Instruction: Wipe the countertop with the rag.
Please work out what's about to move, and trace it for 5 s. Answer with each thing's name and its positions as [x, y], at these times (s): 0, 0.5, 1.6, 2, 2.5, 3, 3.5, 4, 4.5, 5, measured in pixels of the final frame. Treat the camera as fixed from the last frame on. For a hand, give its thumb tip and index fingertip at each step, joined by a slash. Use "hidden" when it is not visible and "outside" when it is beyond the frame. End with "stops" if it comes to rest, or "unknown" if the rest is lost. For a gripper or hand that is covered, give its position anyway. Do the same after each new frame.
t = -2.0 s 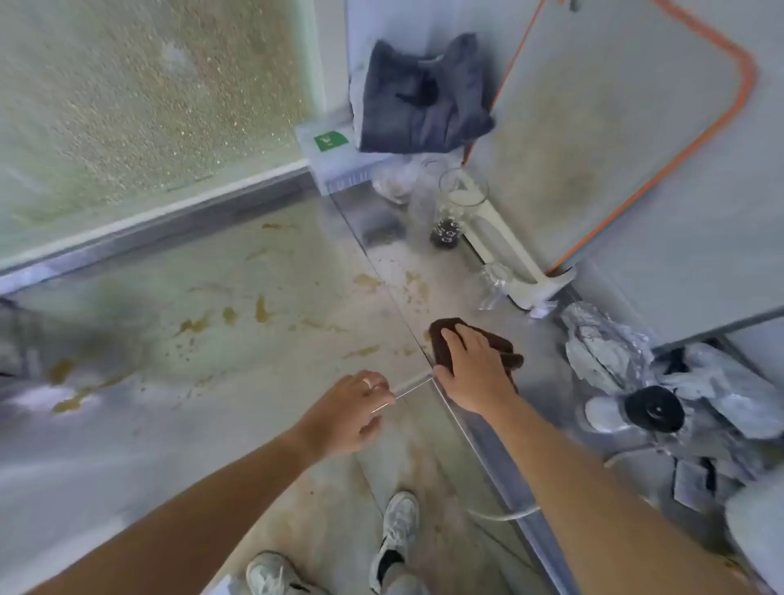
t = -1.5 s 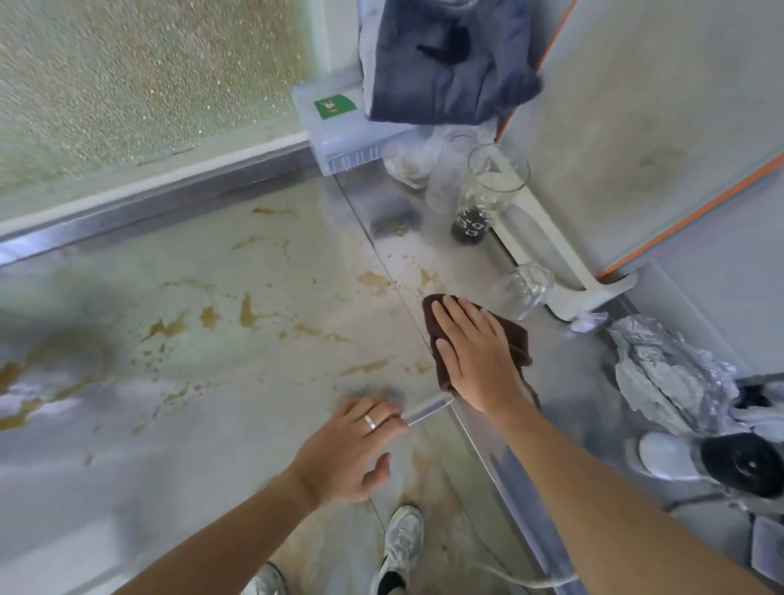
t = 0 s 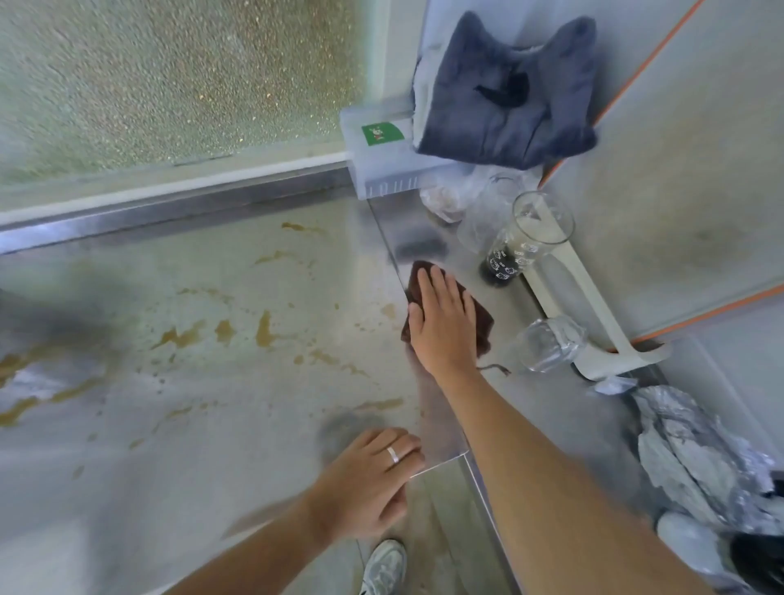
dark brown rag: [446, 312] [444, 321] [413, 258] [465, 411] [442, 267] [416, 432] [381, 327] [353, 444] [354, 312] [346, 417]
left hand: [397, 493]/[419, 470] [349, 518]/[391, 482] [359, 512]/[400, 480] [374, 516]/[409, 475] [385, 496]/[412, 464] [330, 513]/[350, 476] [300, 489]/[312, 463] [300, 504]/[301, 484] [297, 490]/[312, 458] [296, 481]/[294, 445]
right hand: [417, 304]/[427, 274] [413, 317]/[424, 283] [386, 251]/[393, 222] [434, 404]/[446, 364] [416, 259]/[424, 228] [403, 412]/[404, 376] [342, 326]/[351, 290] [320, 458]/[306, 414] [315, 320]/[315, 285] [305, 432]/[295, 391]

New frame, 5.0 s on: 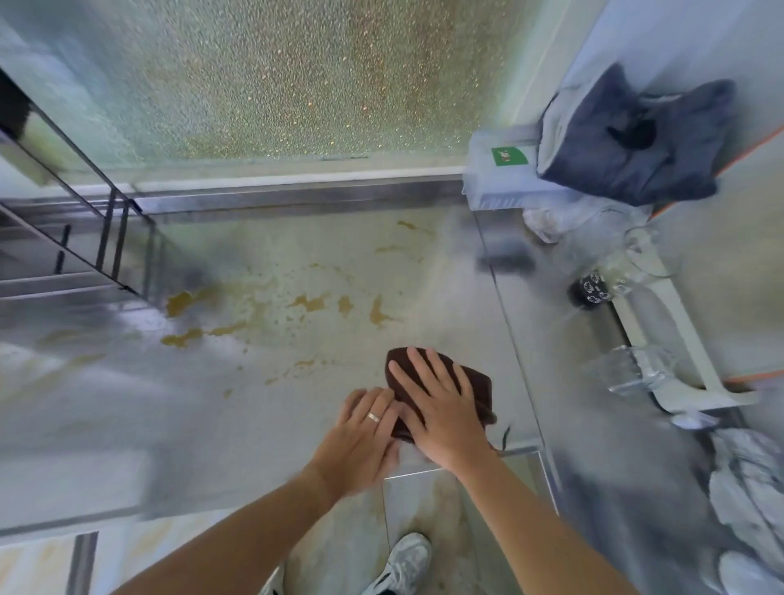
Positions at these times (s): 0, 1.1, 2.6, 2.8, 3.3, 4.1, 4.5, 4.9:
dark brown rag: [440, 394] [436, 236] [375, 357] [361, 273] [348, 404] [307, 350] [311, 332] [302, 254]
left hand: [391, 439]/[392, 409] [441, 401]/[446, 379] [332, 411]/[332, 387] [335, 420]/[336, 392] [311, 436]/[309, 421] [318, 489]/[341, 456] [305, 468]/[327, 434] [301, 434]/[312, 400]
right hand: [404, 400]/[398, 364] [404, 239]/[400, 216] [338, 369]/[337, 332] [328, 277]/[331, 250] [313, 430]/[303, 383] [277, 374]/[262, 340] [273, 348]/[269, 313] [263, 261]/[264, 233]

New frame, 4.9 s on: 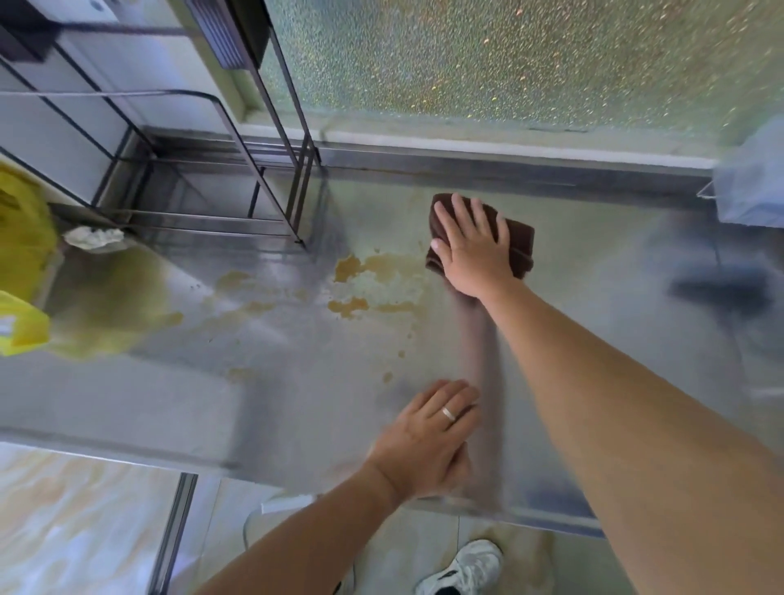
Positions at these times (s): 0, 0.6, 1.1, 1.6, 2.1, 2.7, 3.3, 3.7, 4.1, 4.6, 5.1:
dark brown rag: [480, 239] [465, 346] [468, 248] [422, 288] [408, 268] [463, 235] [461, 226] [482, 205] [426, 193] [510, 209] [406, 191]
left hand: [458, 448]/[474, 413] [457, 472]/[479, 434] [342, 373]/[339, 355] [342, 368]/[337, 330] [342, 367]/[338, 330] [344, 368]/[338, 332] [368, 371]/[373, 347] [493, 359]/[492, 330] [493, 344]/[489, 317] [495, 343]/[491, 322] [495, 339]/[494, 323]
right hand: [437, 240]/[442, 207] [426, 357]/[419, 314] [431, 246]/[438, 211] [383, 298]/[383, 260] [369, 278]/[370, 243] [440, 222]/[451, 195] [444, 233]/[437, 201] [466, 212]/[443, 183] [416, 208]/[395, 182] [497, 209]/[475, 183] [390, 191]/[370, 177]

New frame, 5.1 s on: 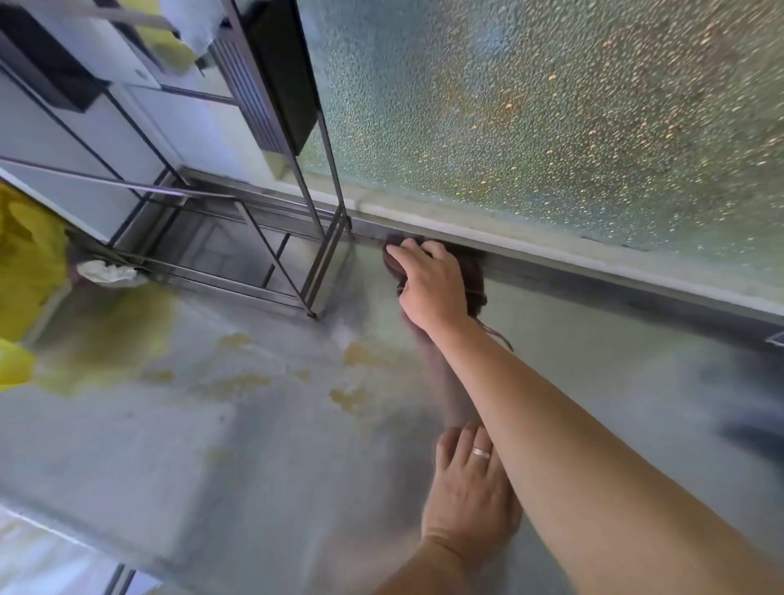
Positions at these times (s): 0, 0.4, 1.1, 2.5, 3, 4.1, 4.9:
dark brown rag: [435, 277] [428, 297] [384, 262] [392, 261] [516, 292] [708, 353] [442, 295]
left hand: [509, 477]/[510, 455] [498, 483]/[500, 454] [477, 479]/[474, 444] [336, 442]/[332, 425] [504, 469]/[502, 452] [554, 494]/[566, 481] [378, 462]/[381, 442]
right hand: [417, 277]/[399, 255] [434, 262]/[420, 238] [381, 276]/[367, 250] [393, 276]/[382, 250] [518, 311]/[510, 281] [692, 378]/[713, 363] [417, 300]/[425, 276]

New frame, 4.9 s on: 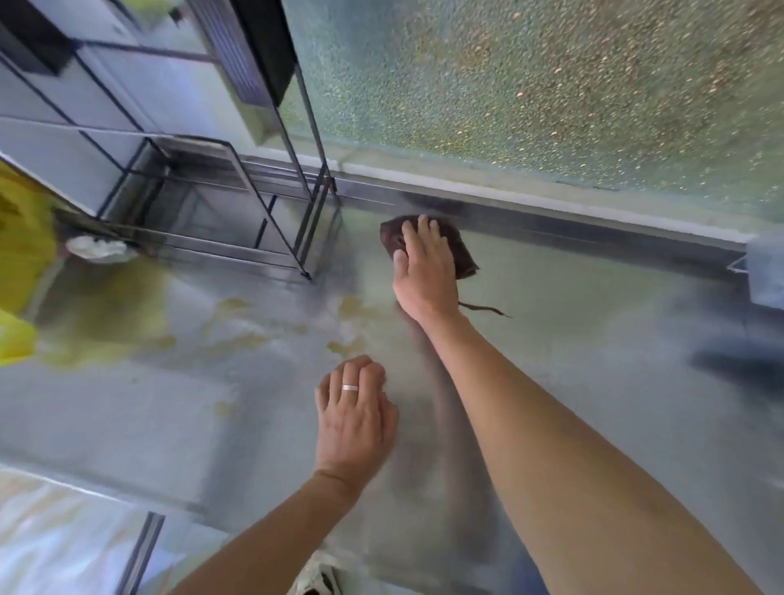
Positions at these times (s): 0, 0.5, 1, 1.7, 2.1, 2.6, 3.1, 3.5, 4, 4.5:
dark brown rag: [428, 248] [351, 321] [345, 378] [363, 411] [404, 295] [442, 409] [544, 404] [372, 430] [626, 504] [658, 526]
left hand: [378, 403]/[380, 383] [327, 416]/[323, 404] [322, 435]/[321, 424] [320, 442]/[318, 427] [321, 440]/[317, 427] [346, 470]/[339, 453] [360, 457]/[355, 445] [337, 499]/[346, 468] [434, 500]/[434, 473] [439, 499]/[436, 481]
right hand: [404, 253]/[410, 231] [338, 339]/[322, 314] [324, 400]/[308, 369] [338, 439]/[322, 410] [382, 301]/[385, 277] [421, 417]/[416, 383] [526, 406]/[532, 374] [354, 447]/[347, 415] [607, 507]/[602, 465] [627, 523]/[644, 488]

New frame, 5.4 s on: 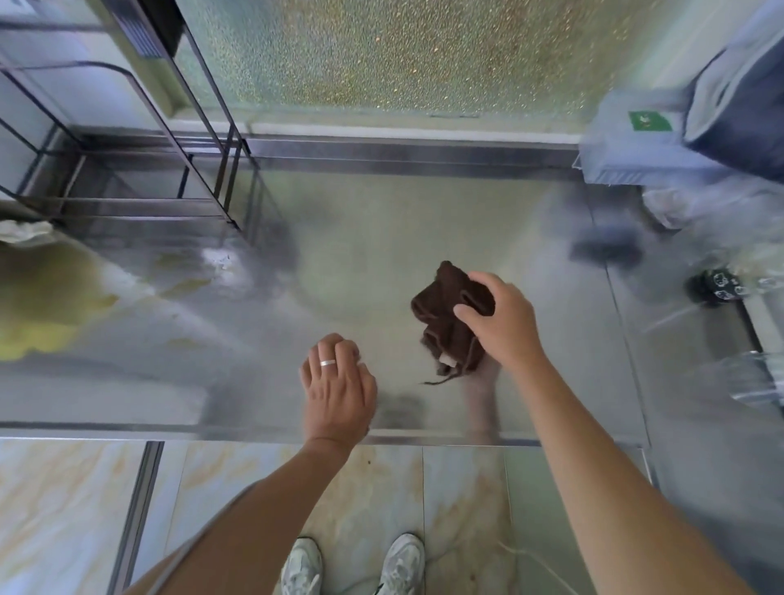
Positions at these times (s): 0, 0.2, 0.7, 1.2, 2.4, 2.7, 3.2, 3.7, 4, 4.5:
dark brown rag: [452, 317] [452, 308] [411, 337] [452, 292] [130, 323] [259, 308] [166, 275] [172, 273] [111, 286] [265, 279]
left hand: [356, 368]/[352, 360] [358, 368]/[354, 360] [358, 369]/[358, 349] [351, 374]/[352, 356] [104, 388]/[95, 373] [105, 368]/[93, 375] [105, 347]/[98, 350] [99, 350]/[100, 348] [50, 338]/[52, 334] [72, 337]/[70, 329]
right hand: [457, 311]/[469, 281] [464, 289]/[471, 244] [373, 323]/[398, 290] [429, 266]/[451, 246] [87, 320]/[101, 277] [232, 289]/[252, 270] [126, 262]/[146, 236] [140, 263]/[153, 242] [77, 281]/[84, 255] [247, 258]/[274, 237]

